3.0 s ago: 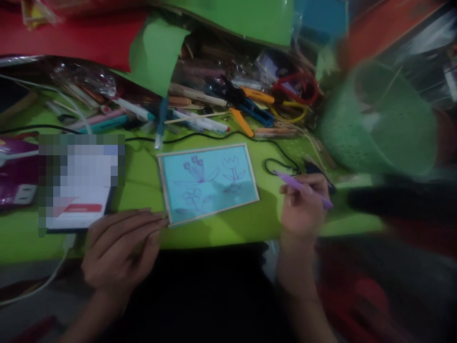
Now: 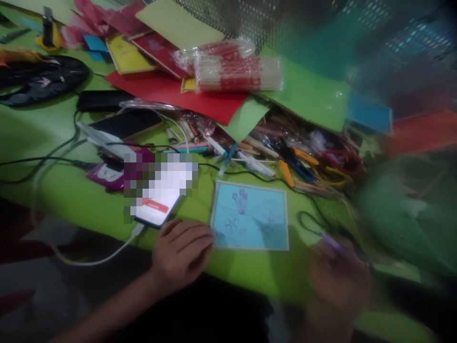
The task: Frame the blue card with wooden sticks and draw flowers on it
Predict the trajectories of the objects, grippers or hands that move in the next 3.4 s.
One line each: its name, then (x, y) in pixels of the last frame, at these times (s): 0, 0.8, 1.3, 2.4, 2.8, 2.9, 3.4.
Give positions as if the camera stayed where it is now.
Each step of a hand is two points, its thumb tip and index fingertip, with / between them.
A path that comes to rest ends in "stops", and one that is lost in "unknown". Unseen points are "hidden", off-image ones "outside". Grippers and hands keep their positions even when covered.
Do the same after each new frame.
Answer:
left hand: (210, 239)/(215, 241) (210, 239)/(215, 240) (210, 237)/(216, 239) (212, 236)/(217, 240) (224, 210)/(228, 205) (228, 201)/(230, 194) (235, 185)/(232, 180)

